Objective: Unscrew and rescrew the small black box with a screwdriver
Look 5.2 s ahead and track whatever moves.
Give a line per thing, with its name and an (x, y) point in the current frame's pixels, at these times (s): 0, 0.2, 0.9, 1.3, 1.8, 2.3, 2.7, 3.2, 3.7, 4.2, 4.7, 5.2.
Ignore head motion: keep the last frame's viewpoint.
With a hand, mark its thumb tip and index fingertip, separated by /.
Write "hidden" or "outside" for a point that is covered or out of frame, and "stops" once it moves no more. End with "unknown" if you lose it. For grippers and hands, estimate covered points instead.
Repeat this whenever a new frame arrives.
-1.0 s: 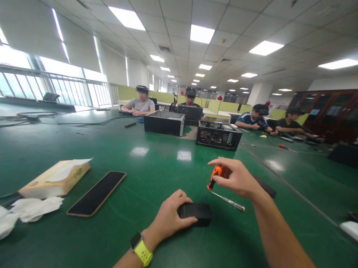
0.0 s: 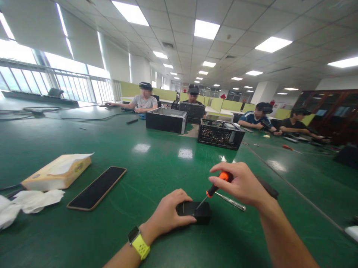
orange and black screwdriver: (212, 191) (207, 194) (212, 194) (213, 194) (213, 193) (210, 192) (210, 192) (209, 192) (213, 198) (211, 196) (214, 199) (212, 196)
right hand: (210, 179)/(211, 177) (206, 182)/(207, 181) (208, 183)/(208, 181) (208, 187)/(207, 180) (208, 183)/(207, 176) (206, 182)/(206, 177) (206, 181)/(206, 175) (205, 181)/(206, 175) (204, 191)/(202, 180) (207, 191)/(200, 176) (209, 193)/(202, 179) (210, 193)/(201, 180)

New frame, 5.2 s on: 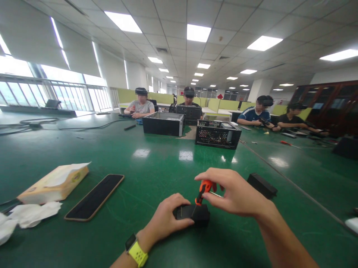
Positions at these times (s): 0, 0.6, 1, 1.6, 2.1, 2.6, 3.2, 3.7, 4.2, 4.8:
orange and black screwdriver: (200, 199) (205, 203) (207, 202) (203, 200) (227, 185) (220, 193) stops
clear-handled tester screwdriver: (218, 195) (218, 195) (218, 195) (218, 195) (218, 195) (222, 204) (221, 217) (216, 211) (209, 213) (203, 215)
right hand: (205, 195)/(196, 182) (202, 200)/(214, 196) (209, 197)/(217, 195) (204, 201)/(213, 198) (231, 186)/(231, 185) (228, 208)/(227, 209) (225, 216)/(223, 220) (219, 204)/(219, 205) (213, 206)/(221, 221) (214, 208)/(220, 225)

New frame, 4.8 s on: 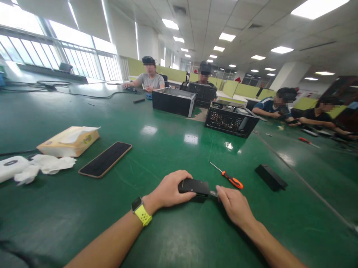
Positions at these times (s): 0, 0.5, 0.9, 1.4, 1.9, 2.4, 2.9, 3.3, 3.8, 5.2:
clear-handled tester screwdriver: (214, 194) (215, 197) (222, 194) (218, 198) (216, 199) (219, 197) (216, 198) (216, 199) (219, 198) (214, 202)
right hand: (218, 189)/(222, 205) (218, 191)/(225, 206) (223, 185)/(233, 201) (221, 189)/(226, 204) (219, 195)/(228, 209) (222, 194)/(230, 209) (218, 201)/(221, 213) (217, 203)/(219, 213) (221, 194)/(215, 208) (215, 202)/(215, 211)

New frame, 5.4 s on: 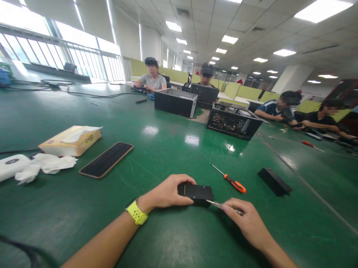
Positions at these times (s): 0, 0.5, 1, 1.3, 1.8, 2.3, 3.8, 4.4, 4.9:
small black box: (196, 194) (197, 195) (196, 194) (196, 194) (197, 193) (203, 191) (203, 191) (203, 188) (203, 188)
clear-handled tester screwdriver: (222, 206) (216, 208) (222, 205) (214, 213) (227, 209) (214, 207) (220, 205) (225, 212) (224, 202)
left hand: (193, 204)/(197, 188) (194, 204)/(199, 189) (193, 202)/(198, 188) (192, 202)/(198, 189) (194, 199)/(197, 187) (202, 201)/(201, 187) (203, 198)/(200, 189) (203, 193)/(197, 186) (203, 193)/(198, 187)
right hand: (223, 205)/(223, 216) (216, 206)/(218, 220) (225, 204)/(227, 218) (219, 210)/(223, 226) (230, 209)/(236, 226) (220, 211)/(217, 220) (217, 210)/(226, 228) (223, 217)/(231, 238) (220, 204)/(225, 221)

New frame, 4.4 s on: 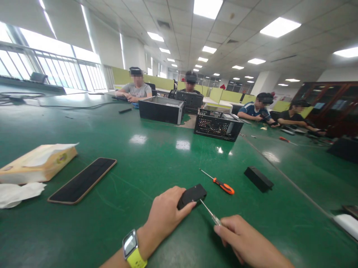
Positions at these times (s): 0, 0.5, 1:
clear-handled tester screwdriver: (215, 219) (214, 208) (208, 207)
right hand: (214, 224)/(224, 245) (210, 211)/(217, 228) (208, 211)/(209, 220)

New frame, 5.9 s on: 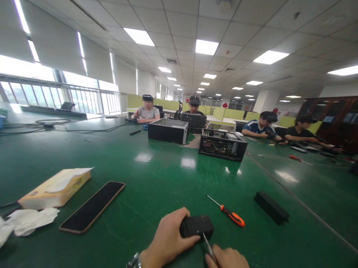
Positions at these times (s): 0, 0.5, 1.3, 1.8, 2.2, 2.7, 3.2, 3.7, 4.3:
small black box: (197, 227) (197, 227) (198, 238) (199, 238) (200, 241) (199, 241) (203, 249) (201, 241) (202, 249)
clear-handled tester screwdriver: (223, 254) (225, 257) (222, 235) (220, 234) (222, 242) (222, 238) (226, 240) (224, 241) (225, 238)
left hand: (194, 239)/(188, 227) (196, 238)/(190, 225) (198, 257)/(193, 233) (199, 259)/(194, 234) (197, 259)/(196, 234) (197, 254)/(198, 234) (195, 246)/(199, 238) (194, 263)/(196, 229) outside/(195, 247)

